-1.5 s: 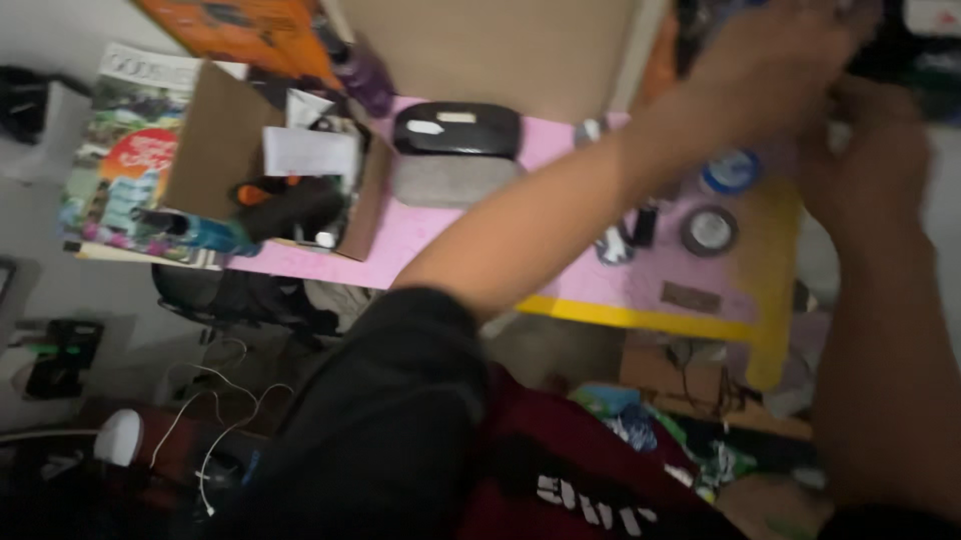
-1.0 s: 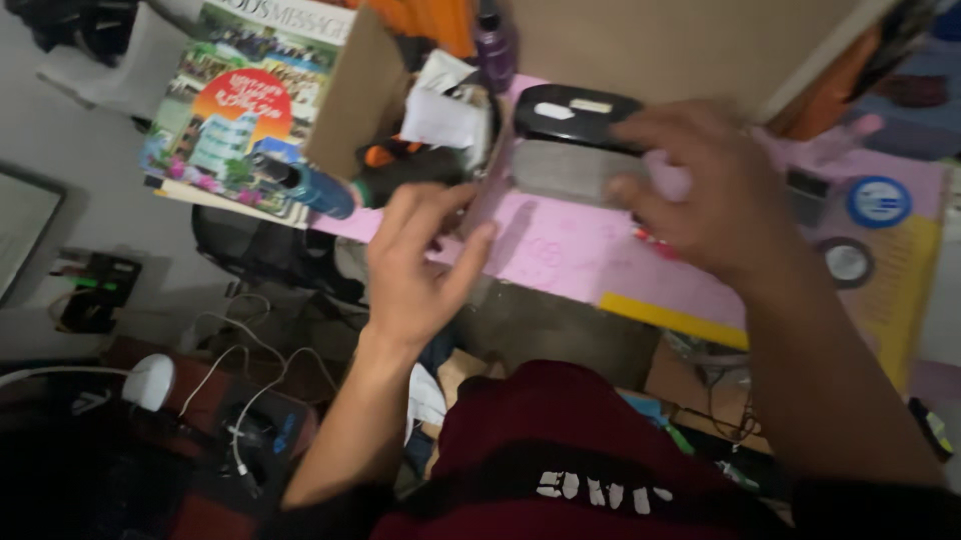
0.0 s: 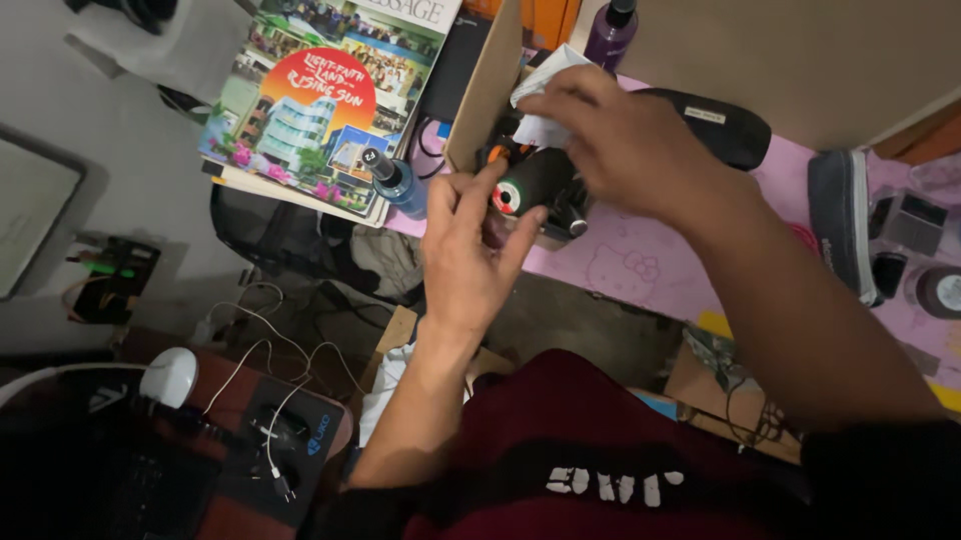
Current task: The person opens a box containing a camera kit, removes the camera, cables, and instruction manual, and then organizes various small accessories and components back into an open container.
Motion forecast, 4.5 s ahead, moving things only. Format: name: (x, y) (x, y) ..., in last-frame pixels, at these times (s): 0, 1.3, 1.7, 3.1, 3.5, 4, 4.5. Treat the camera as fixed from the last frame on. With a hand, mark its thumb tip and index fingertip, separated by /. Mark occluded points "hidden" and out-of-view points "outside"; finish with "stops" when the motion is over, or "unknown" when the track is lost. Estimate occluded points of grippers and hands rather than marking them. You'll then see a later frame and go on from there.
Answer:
black thread spool with green end: (532, 180) (460, 78) outside (787, 92) (818, 128) (803, 164) (796, 171)
folded white paper: (544, 123) (557, 119) (640, 61) (877, 21) (876, 93) (866, 131) (854, 180)
orange and black strap tool: (500, 150) (500, 150) (500, 150) (825, 20) (852, 75) (874, 115) (897, 157)
clear camera housing in plastic bag: hidden hidden hidden (588, 147) (588, 147) (588, 147) (565, 146)
left hand: (536, 214)/(498, 161) (460, 8)/(462, 11) outside (750, 121)/(757, 58) (804, 128)/(832, 64) (790, 155)/(798, 86) (531, 138)/(541, 76)
right hand: (573, 144)/(527, 105) (566, 117)/(559, 90) (660, 58)/(666, 44) (844, 63)/(876, 19) (831, 123)/(884, 96) (851, 134)/(911, 87) (572, 151)/(586, 110)

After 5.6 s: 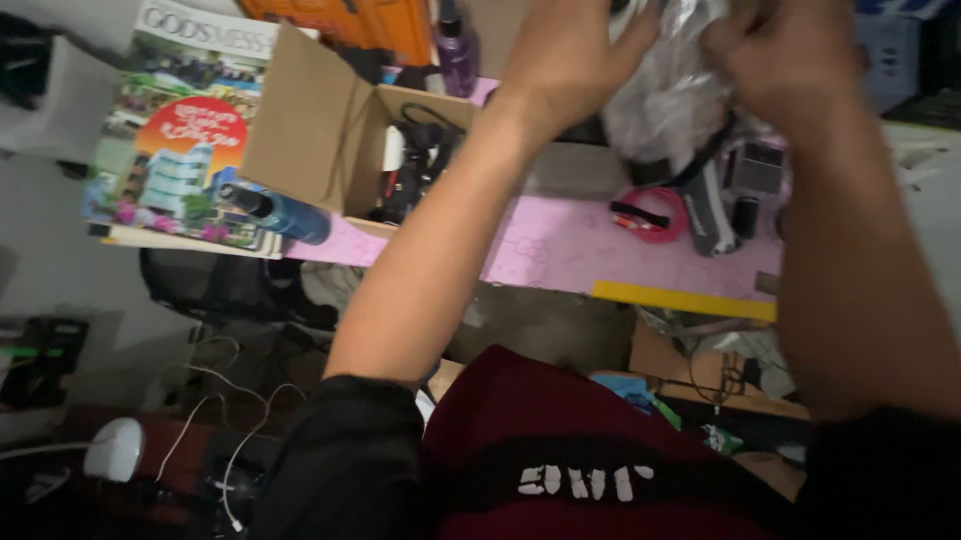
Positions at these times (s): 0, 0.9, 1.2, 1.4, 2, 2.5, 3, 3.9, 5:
clear camera housing in plastic bag: (691, 60) (672, 82) (693, 76) stops
clear tube with silver cap: hidden hidden (420, 190) (426, 204) (464, 157) (561, 135) (623, 219) (586, 223) (623, 104)
black camera frame mount: hidden hidden hidden (424, 238) (427, 218) (453, 181) (544, 210) (539, 210) (552, 106)
right hand: (723, 42)/(735, 26) (671, 62)/(705, 25) (478, 232)/(448, 184) (451, 241)/(420, 211) (481, 140)/(472, 135) (586, 115)/(575, 115) (618, 231)/(630, 211) (594, 242)/(604, 217) (613, 130)/(640, 113)

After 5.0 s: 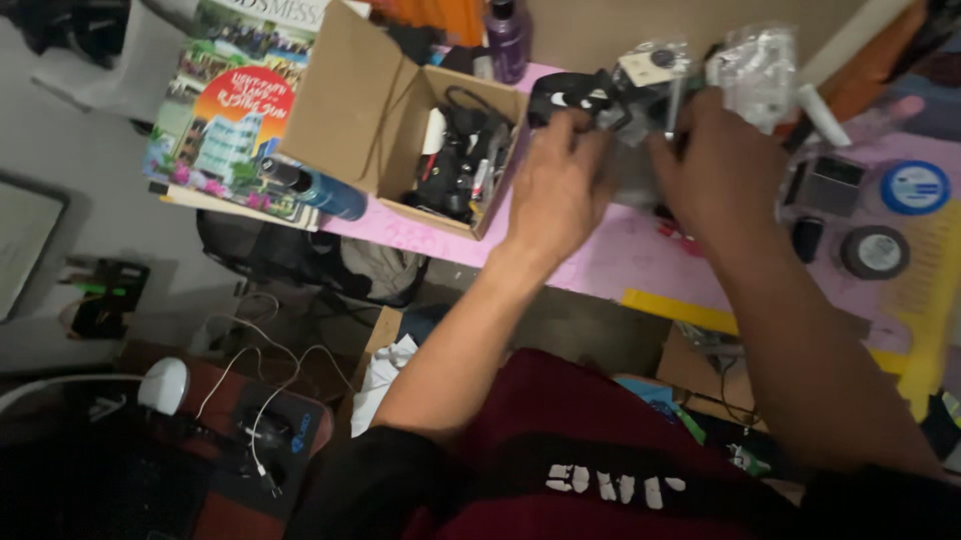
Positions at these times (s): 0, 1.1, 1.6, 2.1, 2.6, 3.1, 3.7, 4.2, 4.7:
clear tube with silver cap: (674, 108) (693, 112) (688, 110) (701, 135) stops
black camera frame mount: (593, 108) (600, 128) stops
small plastic bag with black part: hidden (506, 140) (496, 141) (414, 99) (561, 258) (719, 211) (688, 226) hidden hidden
small battery: (480, 177) (480, 177) (480, 177) (480, 177) (480, 177) (480, 177) (480, 177) (490, 175) (500, 172)
left hand: (610, 171)/(608, 138) (503, 152)/(502, 108) (485, 141)/(484, 127) (366, 71)/(350, 71) (551, 244)/(539, 228) (725, 209)/(706, 203) (654, 272)/(635, 250) (486, 192)/(485, 159) (490, 170)/(493, 142)
right hand: (656, 140)/(689, 123) (655, 151)/(673, 135) (646, 154)/(664, 146) (621, 193)/(635, 175) (603, 222)/(592, 214) (781, 231)/(792, 213) (667, 274)/(682, 248) (573, 232)/(586, 207) (555, 222)/(569, 196)

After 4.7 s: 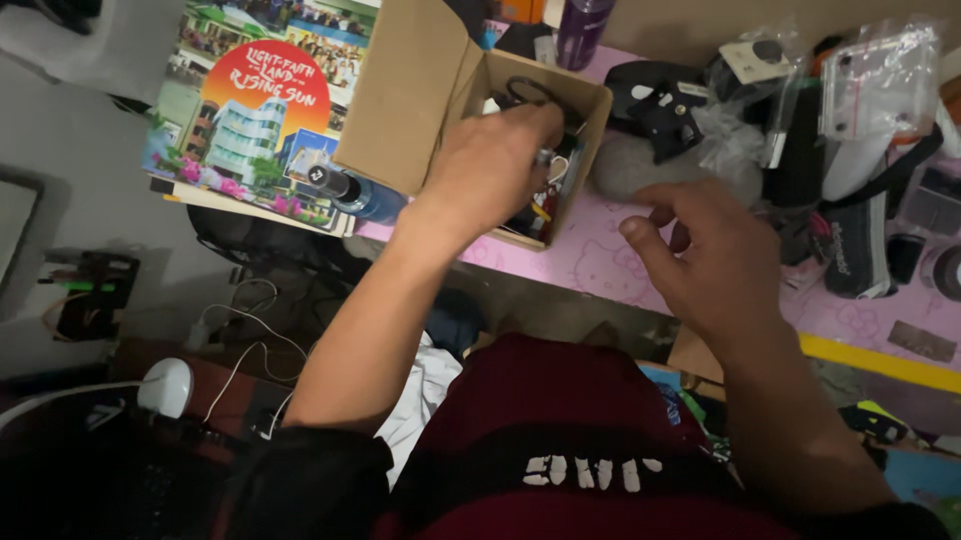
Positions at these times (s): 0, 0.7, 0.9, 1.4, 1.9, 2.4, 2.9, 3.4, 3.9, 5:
small battery: (544, 159) (471, 274) (480, 284) (528, 274) (705, 239) (686, 238) (652, 243) (709, 238) (688, 242) (688, 242)
small black clip: hidden (531, 172) (563, 167) (646, 156) (808, 264) (762, 238) (760, 242) (767, 240) hidden hidden
left hand: (545, 161)/(552, 130) (463, 267)/(464, 244) (474, 277)/(472, 255) (527, 289)/(541, 244) (733, 253)/(755, 222) (726, 238)/(750, 206) (682, 252)/(683, 227) (721, 262)/(736, 225) (671, 254)/(675, 210) (467, 171)/(454, 117)
right hand: (626, 227)/(641, 198) (540, 184)/(550, 154) (506, 188)/(515, 160) (669, 177)/(661, 138) (828, 279)/(824, 253) (754, 279)/(753, 255) (749, 286)/(757, 267) (751, 279)/(760, 260) (709, 260)/(721, 235) (508, 127)/(515, 105)

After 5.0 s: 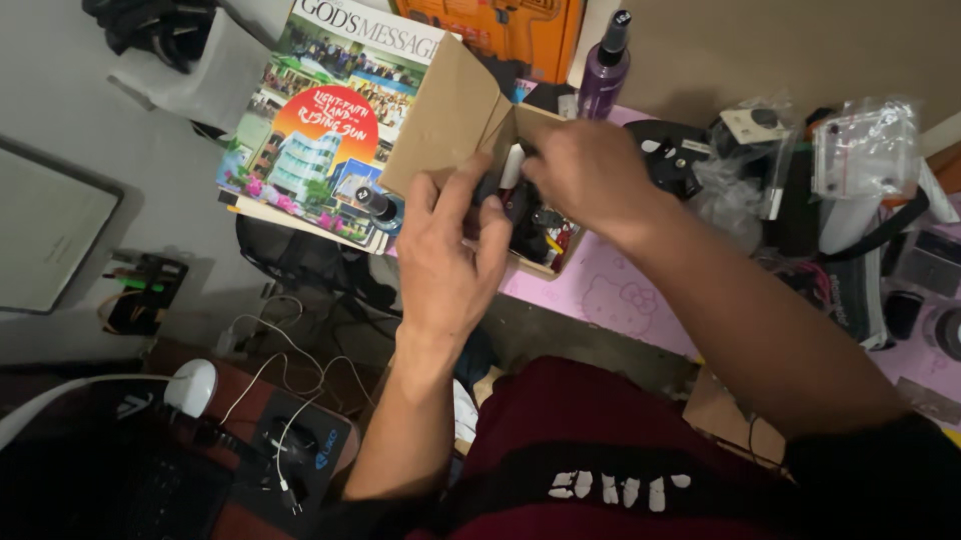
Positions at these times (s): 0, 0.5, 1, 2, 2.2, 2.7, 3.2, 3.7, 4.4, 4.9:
black cylindrical cap: (488, 195) (467, 230) (483, 230) (749, 299) (811, 300) (839, 252) hidden hidden hidden hidden
small black mount adapter: hidden hidden (556, 165) (851, 242) (932, 315) (877, 272) (813, 272) hidden hidden hidden
left hand: (492, 201)/(484, 155) (475, 245)/(466, 205) (494, 243)/(485, 204) (739, 325)/(755, 276) (801, 323)/(828, 278) (815, 271)/(855, 232) (759, 285)/(770, 257) (517, 255)/(516, 240) (533, 222)/(533, 206) (514, 202)/(512, 161)
right hand: (531, 167)/(539, 149) (540, 162)/(537, 147) (568, 161)/(569, 137) (857, 254)/(859, 240) (957, 314)/outside (866, 270)/(886, 246) (810, 269)/(827, 250) (562, 253)/(566, 230) (607, 165)/(595, 150) (541, 224)/(550, 218)

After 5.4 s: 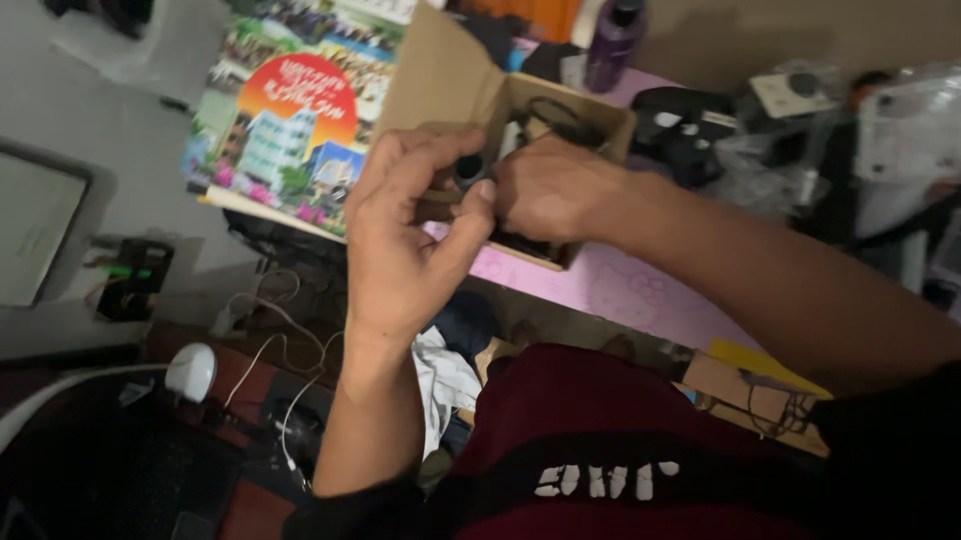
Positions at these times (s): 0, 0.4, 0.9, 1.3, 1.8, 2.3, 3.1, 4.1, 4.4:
black ring cap: (471, 170) (497, 175) (640, 255) (644, 235) stops
round black mount piece: hidden hidden (719, 257) (725, 236) (711, 242) (655, 264) hidden (676, 259) (676, 259)
small white tube: (509, 133) (509, 133) (509, 133) (509, 133) (509, 133) (509, 133) hidden (616, 225) (620, 215)
left hand: (479, 189)/(472, 139) (547, 193)/(539, 132) (667, 273)/(674, 244) (675, 267)/(678, 227) (689, 309)/(690, 264) (602, 323)/(597, 298) (546, 150)/(556, 114) (608, 263)/(628, 236) (615, 266)/(639, 217)
right hand: (502, 217)/(518, 214) (474, 212)/(477, 198) (702, 273)/(701, 246) (702, 261)/(710, 226) (681, 328)/(679, 278) (658, 300)/(630, 269) (615, 190)/(607, 162) (694, 240)/(698, 213) (674, 252)/(682, 217)

